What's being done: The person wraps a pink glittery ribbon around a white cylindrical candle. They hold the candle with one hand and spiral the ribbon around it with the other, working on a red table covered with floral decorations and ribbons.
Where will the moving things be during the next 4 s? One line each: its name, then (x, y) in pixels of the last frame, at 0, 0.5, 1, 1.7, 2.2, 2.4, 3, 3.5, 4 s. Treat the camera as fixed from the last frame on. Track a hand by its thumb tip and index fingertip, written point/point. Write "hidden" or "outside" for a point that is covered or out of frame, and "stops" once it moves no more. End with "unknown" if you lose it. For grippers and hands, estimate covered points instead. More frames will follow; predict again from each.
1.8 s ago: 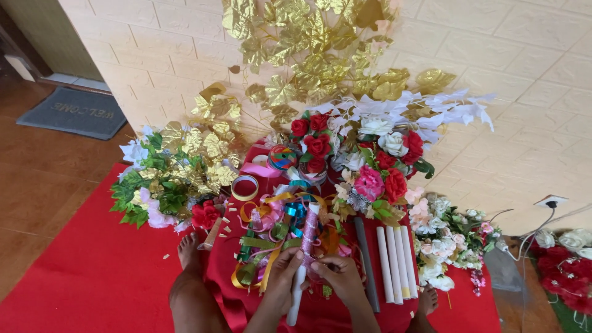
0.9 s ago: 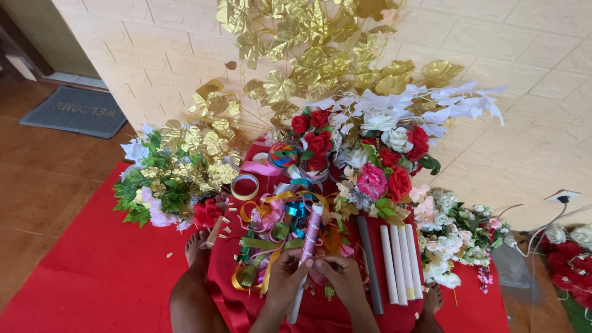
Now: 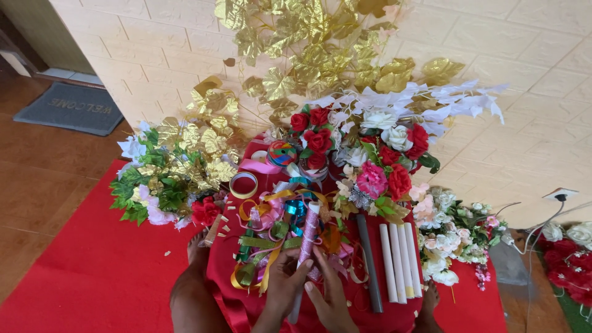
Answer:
white cylindrical candle: (303, 263) (304, 265) (302, 267) (306, 267) (309, 265) (311, 265) (311, 269) stops
pink glittery ribbon: (308, 242) (308, 244) (306, 245) (311, 245) (314, 244) (316, 244) (318, 250) stops
left hand: (310, 262)/(307, 252) (311, 264)/(307, 258) (312, 269)/(304, 257) (312, 266)/(309, 255) (315, 269)/(311, 252) (315, 267)/(311, 250) (316, 273)/(314, 259) stops
right hand: (305, 279)/(316, 246) (316, 266)/(312, 262) (317, 267)/(315, 270) (318, 267)/(316, 269) (320, 265)/(316, 267) (320, 266)/(316, 267) (317, 260)/(313, 250) (318, 258)/(311, 256) (327, 255)/(315, 266)

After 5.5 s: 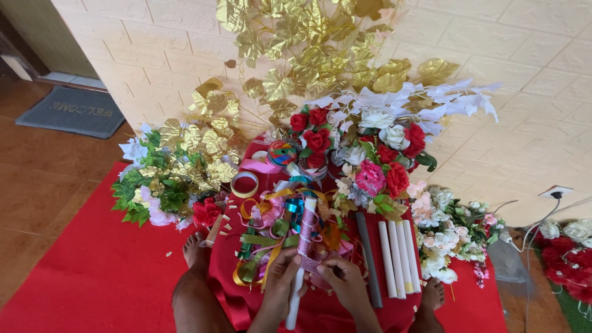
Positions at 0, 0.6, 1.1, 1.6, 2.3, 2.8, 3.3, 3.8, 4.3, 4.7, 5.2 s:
white cylindrical candle: (301, 264) (301, 265) (302, 264) (308, 263) (294, 255) (293, 256) (294, 261) (291, 263) (292, 262) (291, 262) (289, 270)
pink glittery ribbon: (304, 246) (305, 247) (305, 245) (311, 246) (291, 241) (283, 243) (280, 248) (278, 249) (279, 249) (277, 250) (274, 261)
left hand: (300, 258)/(302, 253) (298, 256)/(301, 256) (312, 267)/(304, 253) (309, 264)/(308, 254) (295, 256)/(296, 250) (299, 261)/(297, 261) (301, 264)/(300, 253) (298, 265)/(299, 254) (300, 264)/(301, 248) (299, 266)/(300, 250) (299, 273)/(301, 262)
right hand: (319, 266)/(317, 272) (318, 269)/(316, 272) (318, 267)/(317, 271) (318, 266)/(317, 270) (313, 286)/(309, 280) (322, 289)/(312, 297) (321, 293)/(319, 286) (330, 284)/(328, 313) (328, 291)/(320, 283) (323, 295)/(319, 280) (324, 302)/(326, 282)

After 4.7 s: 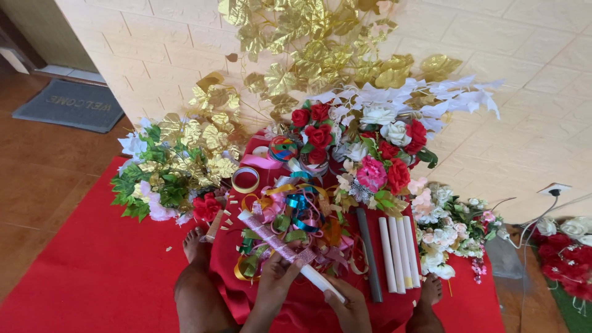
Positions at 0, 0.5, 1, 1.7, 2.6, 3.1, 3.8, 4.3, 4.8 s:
white cylindrical candle: (293, 257) (291, 265) (290, 269) (312, 231) (313, 230) (317, 237) (313, 230) (309, 225) (308, 223)
pink glittery ribbon: (279, 245) (276, 255) (274, 259) (299, 221) (301, 223) (304, 230) (301, 227) (300, 223) (300, 221)
left hand: (301, 261)/(302, 245) (302, 267)/(303, 257) (304, 272)/(306, 258) (319, 230)/(314, 219) (323, 229)/(320, 224) (313, 231)/(315, 229) (309, 228)/(314, 225) (304, 222)/(308, 221) (303, 221)/(306, 220)
right hand: (325, 289)/(321, 275) (325, 296)/(327, 277) (334, 300)/(341, 266) (328, 247)/(337, 221) (324, 241)/(330, 224) (324, 245)/(334, 224) (328, 241)/(329, 240) (324, 244)/(320, 237) (326, 249)/(329, 249)

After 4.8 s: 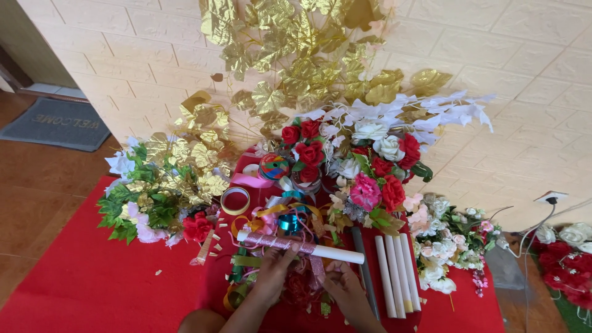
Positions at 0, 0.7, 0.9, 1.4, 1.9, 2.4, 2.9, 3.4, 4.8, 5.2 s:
right hand: (322, 274)/(326, 274) (336, 280)/(328, 274) (344, 281)/(336, 272) (349, 276)/(342, 267) (345, 291)/(330, 288) (345, 279)/(335, 270) (354, 280)/(339, 264) (346, 285)/(330, 271) (343, 284)/(328, 266) (339, 286)/(325, 271)

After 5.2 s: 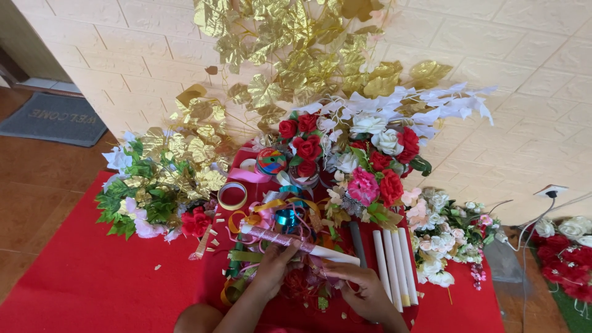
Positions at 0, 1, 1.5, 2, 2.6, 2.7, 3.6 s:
white cylindrical candle: (301, 245) (308, 253) (313, 261) (315, 262) (305, 250) (304, 248) (293, 239)
pink glittery ribbon: (293, 243) (302, 251) (306, 256) (306, 257) (299, 248) (298, 246) (289, 239)
left hand: (298, 242)/(301, 242) (307, 250)/(310, 251) (308, 255)/(312, 254) (308, 257)/(310, 254) (297, 246)/(303, 246) (296, 246)/(302, 245) (290, 239)/(292, 238)
right hand: (337, 283)/(323, 268) (361, 270)/(353, 244) (361, 262)/(359, 246) (349, 266)/(359, 238) (334, 268)/(333, 254) (333, 268)/(334, 254) (328, 261)/(323, 263)

